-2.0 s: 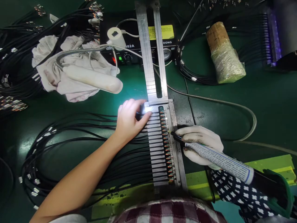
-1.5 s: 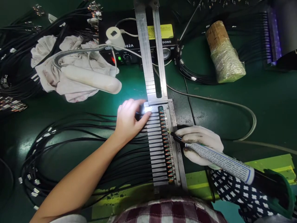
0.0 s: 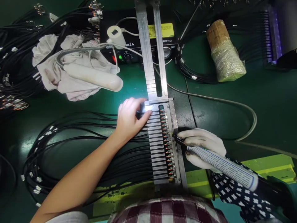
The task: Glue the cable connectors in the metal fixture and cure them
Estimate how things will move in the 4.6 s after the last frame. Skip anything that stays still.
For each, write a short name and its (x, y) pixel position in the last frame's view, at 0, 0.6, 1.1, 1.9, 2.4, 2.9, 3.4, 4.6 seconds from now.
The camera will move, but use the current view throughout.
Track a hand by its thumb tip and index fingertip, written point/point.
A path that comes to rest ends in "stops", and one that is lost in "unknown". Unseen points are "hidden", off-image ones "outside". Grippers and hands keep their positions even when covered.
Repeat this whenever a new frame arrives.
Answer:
glue dispenser syringe with white label: (227, 167) (226, 166) (227, 166) (230, 175) (227, 172) (228, 173) (229, 172) (228, 181)
right hand: (185, 151)/(185, 146) (183, 151)/(184, 145) (184, 151)/(184, 145) (187, 157)/(186, 152) (183, 157)/(183, 150) (185, 156)/(185, 151) (185, 155)/(185, 150) (185, 162)/(185, 156)

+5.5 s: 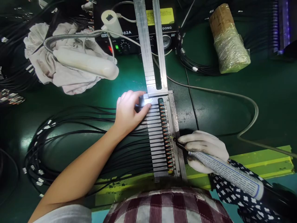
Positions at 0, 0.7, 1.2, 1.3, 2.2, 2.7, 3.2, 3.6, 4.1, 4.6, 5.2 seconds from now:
glue dispenser syringe with white label: (230, 174) (229, 171) (230, 177) (230, 177) (230, 177) (239, 188) (231, 182) (233, 184) (232, 183) (232, 181) (234, 189)
right hand: (187, 156)/(186, 150) (186, 153)/(186, 148) (187, 158)/(186, 153) (186, 157)/(186, 152) (188, 158)/(186, 153) (194, 167)/(190, 160) (188, 162)/(187, 157) (191, 168)/(188, 159) (190, 164)/(188, 158) (189, 162)/(188, 156) (189, 171)/(188, 162)

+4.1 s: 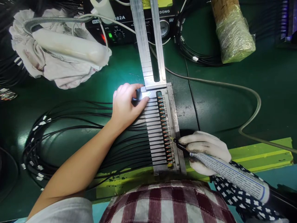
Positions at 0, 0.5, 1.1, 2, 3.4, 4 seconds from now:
glue dispenser syringe with white label: (232, 175) (232, 173) (234, 181) (234, 181) (237, 194) (237, 193)
right hand: (189, 157)/(187, 151) (188, 155)/(187, 150) (188, 164)/(187, 155) (189, 163)/(188, 156) (190, 170)/(189, 163) (191, 170)/(189, 164)

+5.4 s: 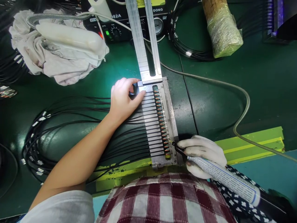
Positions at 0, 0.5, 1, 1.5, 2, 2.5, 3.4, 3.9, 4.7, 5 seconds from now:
glue dispenser syringe with white label: (227, 178) (227, 179) (228, 179) (227, 185) (229, 187) (228, 185) (227, 184) (229, 198) (230, 197) (230, 196)
right hand: (186, 160)/(185, 155) (187, 160)/(185, 155) (188, 162)/(186, 155) (186, 165)/(185, 160) (188, 166)/(186, 161) (188, 165)/(186, 161) (187, 164)/(186, 159) (188, 174)/(187, 169) stops

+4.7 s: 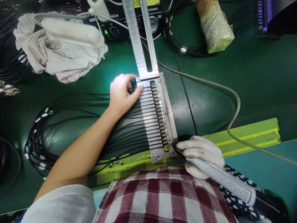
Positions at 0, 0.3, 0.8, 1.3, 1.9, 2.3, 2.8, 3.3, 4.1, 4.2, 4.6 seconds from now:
glue dispenser syringe with white label: (224, 179) (225, 179) (224, 177) (223, 175) (233, 188) (225, 183) (225, 184) (226, 184) (224, 181) (224, 182) (230, 194)
right hand: (185, 162)/(183, 157) (185, 162)/(183, 156) (185, 161)/(183, 154) (184, 159)/(183, 153) (192, 169)/(189, 161) (185, 164)/(184, 158) (185, 167)/(184, 160) (186, 166)/(185, 160) (185, 163)/(184, 158) (185, 163)/(183, 158) (190, 174)/(187, 166)

